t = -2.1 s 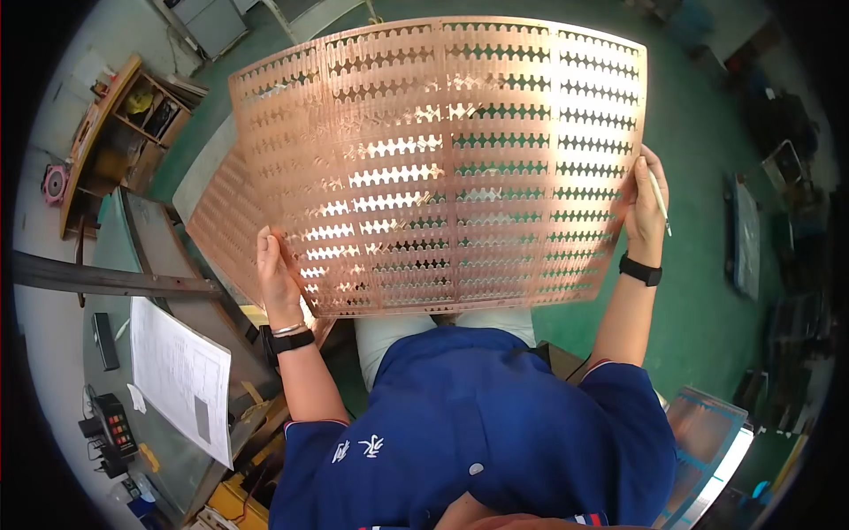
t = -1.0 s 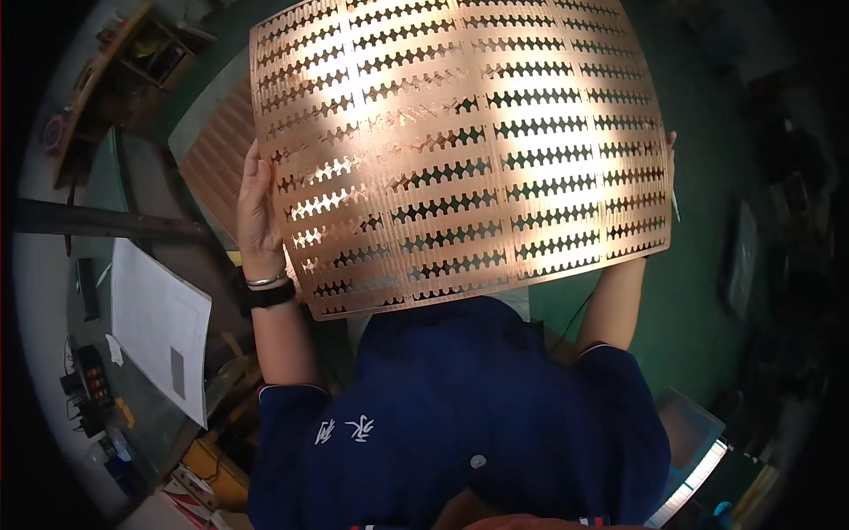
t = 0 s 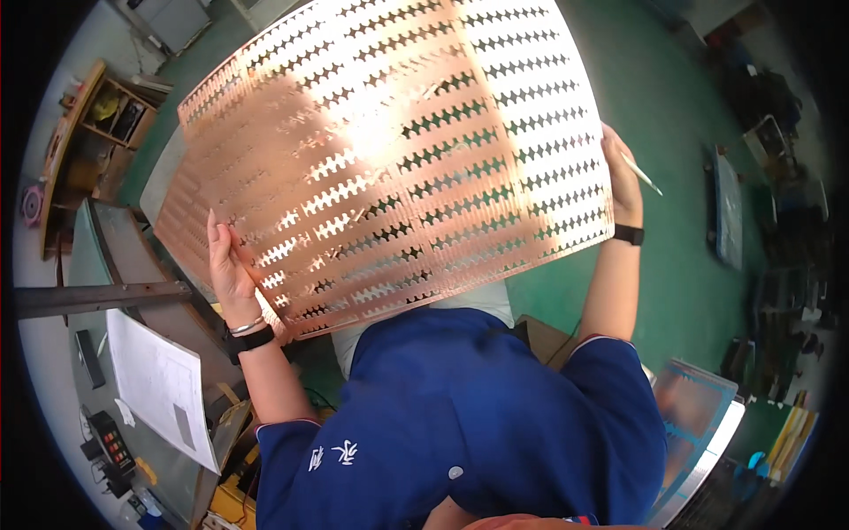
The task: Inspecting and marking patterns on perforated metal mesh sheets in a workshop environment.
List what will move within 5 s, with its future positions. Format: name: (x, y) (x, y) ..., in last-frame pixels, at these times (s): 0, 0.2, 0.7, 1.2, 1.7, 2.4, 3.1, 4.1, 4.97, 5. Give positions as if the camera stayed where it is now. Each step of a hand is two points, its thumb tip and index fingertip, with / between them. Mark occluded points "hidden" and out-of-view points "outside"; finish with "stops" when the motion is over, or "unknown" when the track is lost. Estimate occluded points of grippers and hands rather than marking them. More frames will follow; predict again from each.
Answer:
perforated copper sheet: (391, 148) (378, 136) (396, 119) (398, 116) (417, 61) (365, 50) (321, 52) (321, 52) hidden hidden
perforated copper sheet: (182, 225) (182, 225) (182, 225) (182, 225) (182, 225) (182, 225) (237, 187) (242, 201) (381, 97) (393, 90)
white pen-shaped craft knife: (641, 174) (637, 176) (622, 181) (615, 185) (583, 153) (511, 150) (426, 153) (457, 181) (584, 156) (594, 158)
left hand: (221, 226)/(216, 206) (218, 233)/(211, 210) (219, 236)/(208, 212) (235, 214)/(231, 191) (256, 228)/(254, 217) (274, 257)/(269, 247) (236, 286)/(231, 276) (307, 279)/(307, 268) (210, 260)/(208, 246) (204, 257)/(201, 244)
right hand: (610, 136)/(583, 120) (606, 146)/(585, 130) (593, 152)/(580, 139) (594, 161)/(582, 138) (562, 125)/(562, 117) (421, 78)/(424, 77) (413, 139)/(410, 126) (436, 176)/(421, 176) (554, 127)/(541, 112) (566, 126)/(553, 111)

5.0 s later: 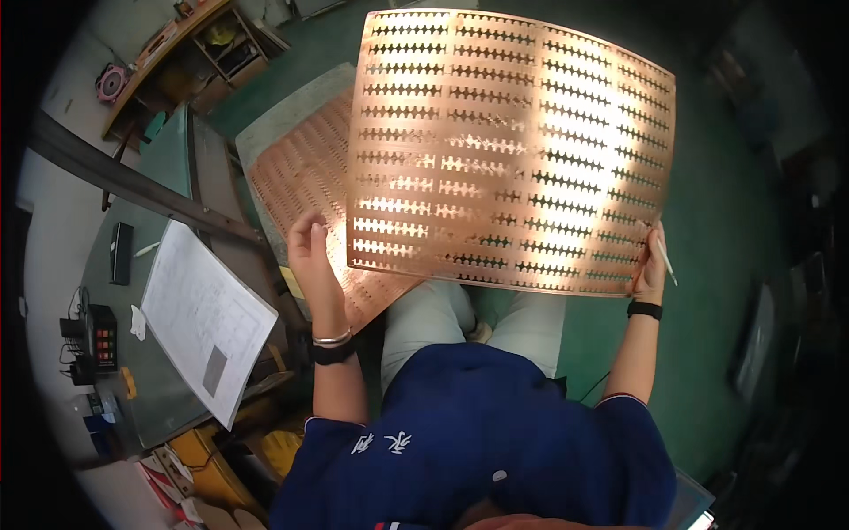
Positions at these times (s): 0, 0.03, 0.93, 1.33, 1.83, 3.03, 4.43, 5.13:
perforated copper sheet: (533, 152) (544, 151) (545, 185) (561, 189) (546, 184) (577, 155) (536, 183) (535, 185)
white pen-shaped craft knife: (666, 261) (673, 265) (697, 275) (698, 278) (703, 276) (713, 268) (574, 318) (573, 319)
left hand: (324, 226)/(325, 212) (319, 220)/(319, 206) (401, 191)/(415, 177) (381, 194)/(393, 177) (368, 200)/(379, 182) (508, 286)/(523, 247) (528, 286)/(540, 268) (527, 290)/(538, 271)
right hand: (653, 230)/(645, 213) (662, 232)/(654, 215) (681, 251)/(676, 235) (681, 249)/(675, 232) (688, 244)/(680, 225) (705, 230)/(700, 210) (541, 292)/(554, 288) (546, 289)/(558, 286)

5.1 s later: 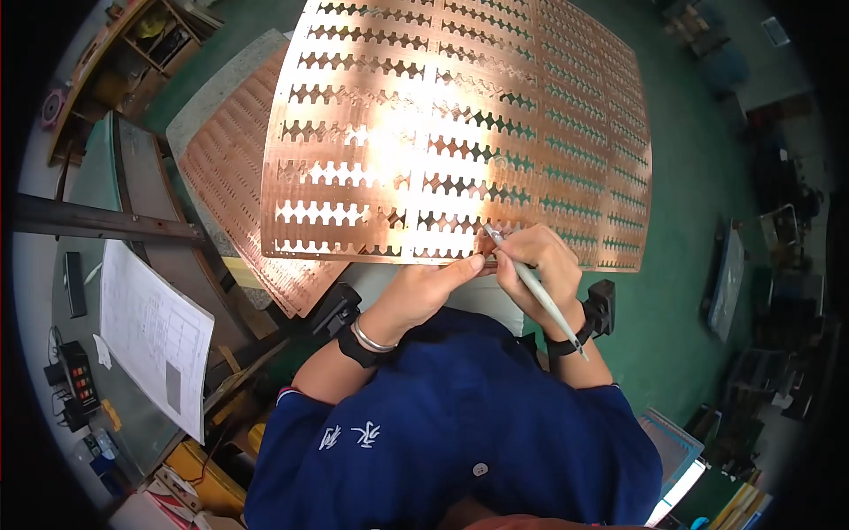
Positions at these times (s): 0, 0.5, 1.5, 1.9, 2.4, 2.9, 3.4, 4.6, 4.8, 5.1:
perforated copper sheet: (480, 132) (478, 133) (472, 132) (473, 133) (473, 134) (471, 134) (471, 135) (466, 136) (462, 131) (483, 129)
white pen-shaped craft knife: (533, 285) (535, 287) (540, 285) (532, 287) (535, 286) (545, 294) (530, 298) (528, 294) (545, 290) (669, 251)
left hand: (477, 255)/(487, 231) (475, 260)/(483, 225) (473, 257)/(481, 226) (470, 259)/(479, 228) (470, 258)/(477, 226) (466, 257)/(477, 225) (469, 259)/(478, 226) (466, 262)/(476, 229) (461, 256)/(469, 222) (430, 256)/(437, 214)
right hand: (499, 252)/(512, 250) (499, 257)/(512, 253) (502, 251)/(516, 246) (493, 253)/(506, 249) (490, 252)/(500, 242) (496, 256)/(513, 256) (491, 260)/(507, 259) (492, 258)/(505, 251) (501, 255)/(514, 248) (681, 200)/(682, 179)

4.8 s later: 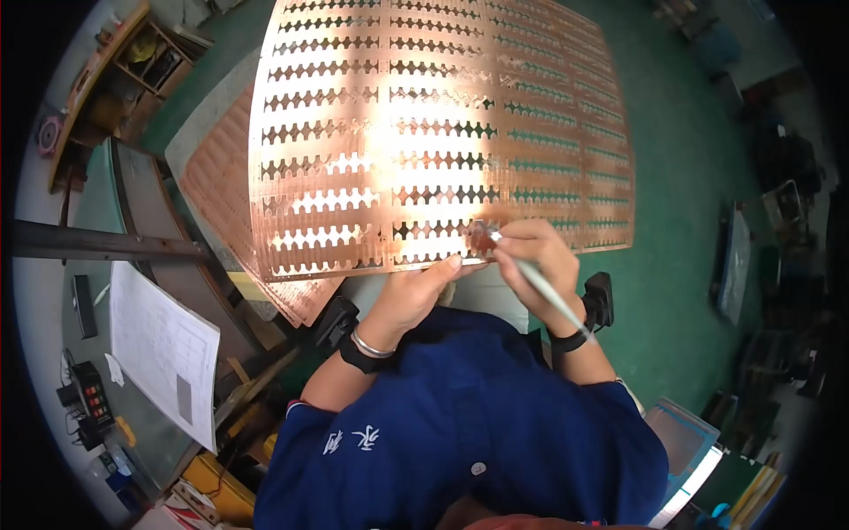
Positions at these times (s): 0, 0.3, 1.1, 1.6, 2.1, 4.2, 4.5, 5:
perforated copper sheet: (448, 132) (469, 129) (467, 125) (386, 158) (371, 192) (378, 194) stops
white pen-shaped craft knife: (541, 285) (668, 236) (673, 224) (592, 180) (570, 179) (432, 296) stops
left hand: (455, 256)/(462, 222) (426, 258)/(430, 216) (404, 257)/(411, 215) (372, 281)/(379, 251) (375, 290)/(382, 266) (383, 292)/(388, 271) unknown
right hand: (495, 253)/(506, 244) (676, 183)/(676, 162) (654, 185)/(632, 168) (558, 162)/(545, 152) (551, 162)/(543, 153) (402, 285)/(405, 276) stops

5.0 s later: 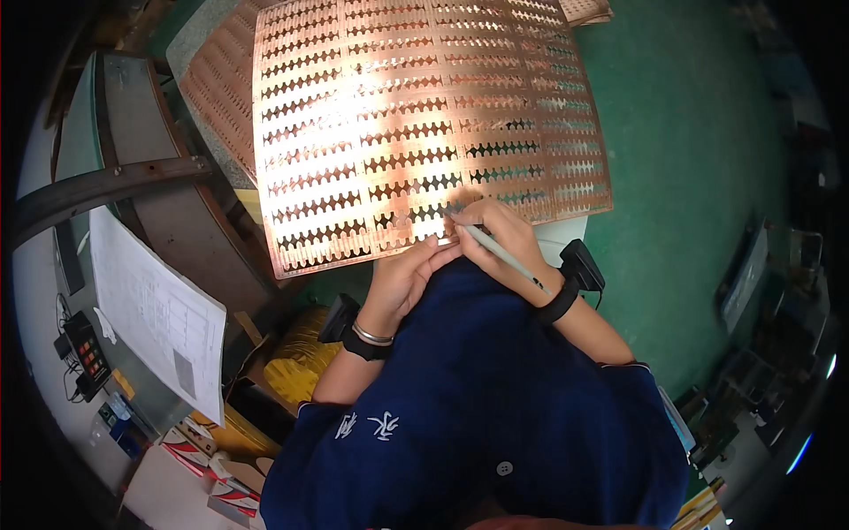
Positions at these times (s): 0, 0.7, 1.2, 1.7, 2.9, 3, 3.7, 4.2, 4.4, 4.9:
white pen-shaped craft knife: (496, 249) (492, 245) (496, 236) (529, 215) (572, 231) (553, 234) (520, 242) (520, 242) (517, 238) (524, 247)
right hand: (462, 229)/(467, 221) (461, 224)/(464, 216) (465, 228)/(458, 218) (488, 206)/(483, 196) (522, 217)/(518, 209) (508, 222)/(509, 213) (491, 227)/(498, 216) (490, 229)/(497, 216) (491, 224)/(498, 214) (492, 231)/(500, 223)

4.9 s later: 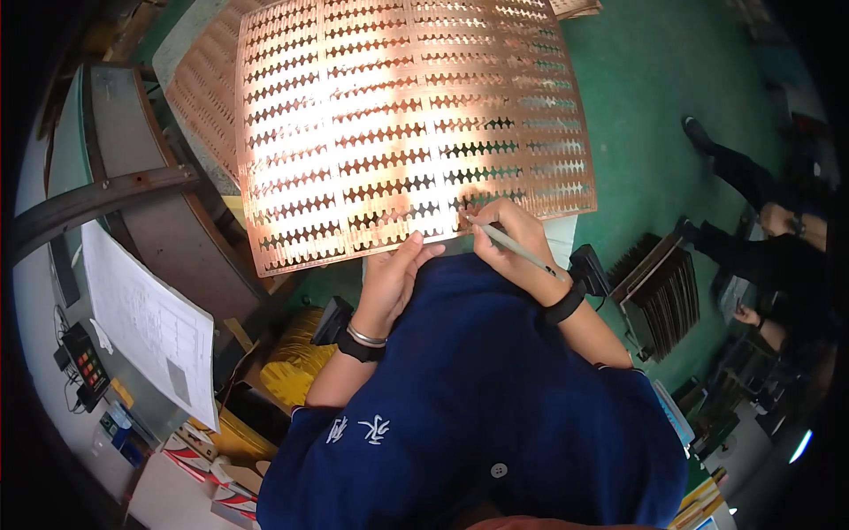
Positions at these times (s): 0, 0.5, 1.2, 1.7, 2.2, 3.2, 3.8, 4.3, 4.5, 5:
white pen-shaped craft knife: (511, 245) (500, 249) (517, 244) (510, 251) (514, 249) (510, 246) (600, 210) (522, 183) (519, 186) (527, 170)
right hand: (477, 230)/(485, 222) (475, 231)/(480, 222) (484, 230)/(490, 224) (483, 229)/(486, 221) (485, 230)/(491, 224) (483, 226)/(488, 218) (570, 183)/(570, 180) (492, 172)/(498, 167) (487, 172)/(494, 169) (502, 156)/(509, 161)

